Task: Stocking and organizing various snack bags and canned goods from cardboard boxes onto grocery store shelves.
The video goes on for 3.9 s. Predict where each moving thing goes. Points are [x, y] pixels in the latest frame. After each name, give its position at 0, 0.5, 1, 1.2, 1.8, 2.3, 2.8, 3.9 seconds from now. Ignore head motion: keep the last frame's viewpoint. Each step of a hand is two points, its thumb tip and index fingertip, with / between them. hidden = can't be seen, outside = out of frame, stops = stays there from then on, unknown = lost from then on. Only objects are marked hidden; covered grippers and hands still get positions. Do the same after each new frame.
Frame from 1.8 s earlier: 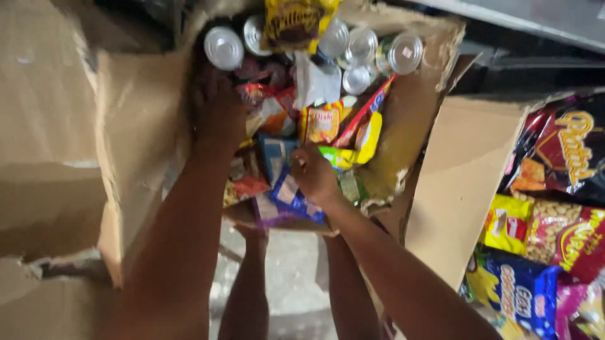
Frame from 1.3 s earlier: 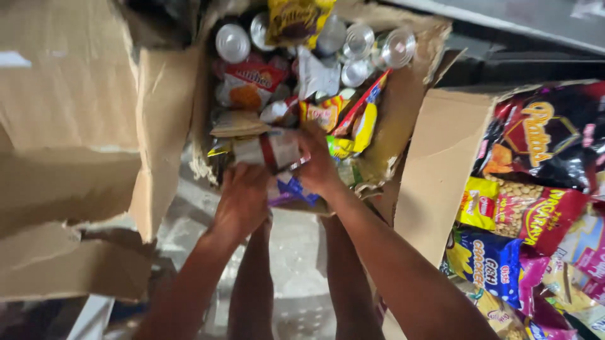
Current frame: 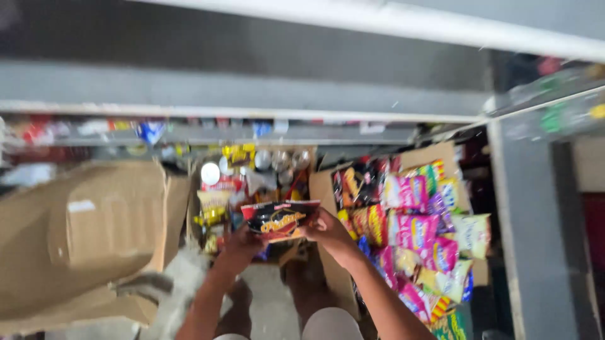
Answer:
small black Piattos bag: [279, 220] [350, 181] hidden hidden hidden hidden hidden hidden
left hand: [266, 243]/[266, 227] [318, 198]/[308, 169] unknown
right hand: [303, 233]/[301, 214] [383, 207]/[392, 185] unknown

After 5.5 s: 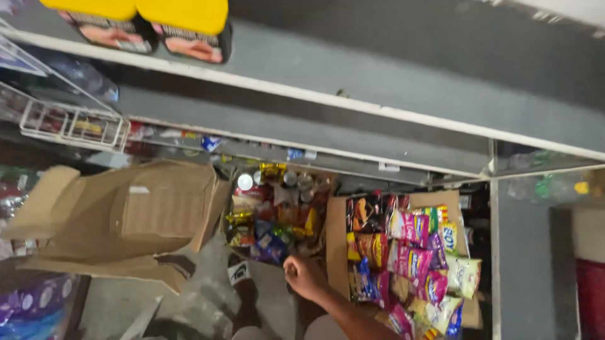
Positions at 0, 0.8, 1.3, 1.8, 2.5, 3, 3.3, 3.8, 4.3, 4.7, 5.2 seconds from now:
brown Chicharron Mang Juan bag: [241, 236] [241, 236] [241, 236] [242, 231] [247, 228] [246, 229] [262, 229] [270, 244] [272, 247] [295, 242] [420, 228]
dark blue snack packet: [271, 248] [271, 248] [269, 243] [267, 245] [269, 228] [267, 220] [267, 220] [267, 220] [267, 220] hidden hidden
left hand: [244, 339]/[238, 338] [251, 242]/[251, 235] [257, 239]/[253, 223] [254, 243]/[258, 232] [243, 229]/[245, 221] [246, 235]/[240, 225] [258, 234]/[257, 228] [263, 233]/[261, 233] [266, 235]/[262, 232] [288, 242]/[282, 232] [394, 233]/[385, 191]
right hand: [285, 271]/[286, 268] [281, 238]/[284, 231] [270, 238]/[276, 221] [267, 242]/[275, 226] [282, 235]/[285, 233] [282, 233]/[289, 225] [261, 237]/[267, 234] [274, 238]/[274, 241] [277, 242]/[278, 241] [306, 240]/[305, 231] [446, 241]/[457, 220]

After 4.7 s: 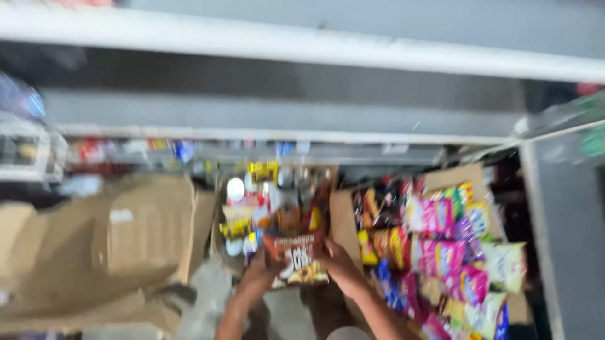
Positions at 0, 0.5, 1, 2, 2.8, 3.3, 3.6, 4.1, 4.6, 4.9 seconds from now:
brown Chicharron Mang Juan bag: [297, 259] [537, 254] hidden hidden hidden hidden hidden hidden hidden hidden
left hand: [287, 260]/[279, 247] [442, 244]/[416, 177] unknown
right hand: [310, 255]/[307, 242] [535, 246]/[541, 206] unknown

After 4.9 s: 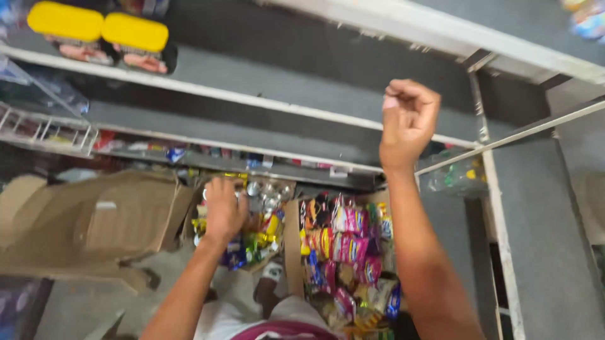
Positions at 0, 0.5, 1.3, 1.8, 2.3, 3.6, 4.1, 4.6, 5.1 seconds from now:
purple Pillows bag: hidden [219, 252] [219, 252] [219, 246] [208, 235] [233, 224] [250, 206] [304, 164] [494, 9]
dark blue snack packet: [233, 255] [233, 255] [235, 247] [234, 249] [235, 239] hidden hidden hidden hidden
left hand: [244, 194]/[240, 181] [197, 286]/[195, 286] [206, 231]/[205, 228] [219, 239]/[209, 236] [204, 228]/[197, 226] [214, 240]/[219, 238] [239, 219]/[243, 204] [281, 174]/[282, 168] [434, 28]/[416, 18]
right hand: [386, 99]/[400, 91] [224, 250]/[227, 245] [235, 232]/[235, 231] [230, 239]/[229, 231] [232, 234]/[233, 224] [242, 229]/[243, 226] [255, 217]/[257, 202] [321, 177]/[321, 166] [493, 46]/[516, 25]

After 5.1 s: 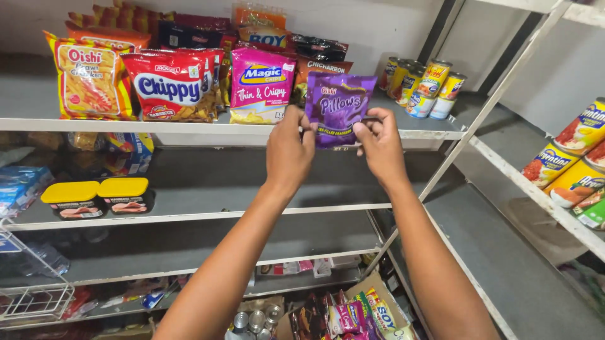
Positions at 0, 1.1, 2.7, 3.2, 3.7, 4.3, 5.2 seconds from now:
purple Pillows bag: [339, 110] [319, 80] [326, 91] stops
left hand: [313, 126]/[301, 123] [321, 115]/[309, 91] [327, 128]/[319, 120] unknown
right hand: [355, 127]/[361, 115] [344, 106]/[341, 98] [345, 113]/[345, 109] [318, 203]/[319, 200] outside outside outside

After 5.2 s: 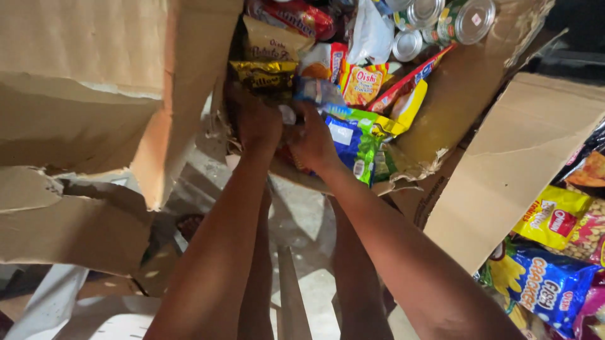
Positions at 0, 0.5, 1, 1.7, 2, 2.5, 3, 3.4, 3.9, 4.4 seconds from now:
yellow Pillows bag: [264, 78] [280, 99] [342, 151] hidden hidden hidden hidden hidden hidden hidden
light blue Nissin packet: [320, 93] [334, 69] [334, 69] hidden hidden hidden hidden hidden hidden hidden
left hand: [276, 112]/[252, 89] [264, 100]/[254, 81] [311, 146]/[300, 142] unknown
right hand: [289, 130]/[293, 106] [297, 116]/[305, 87] [370, 157]/[365, 144] unknown

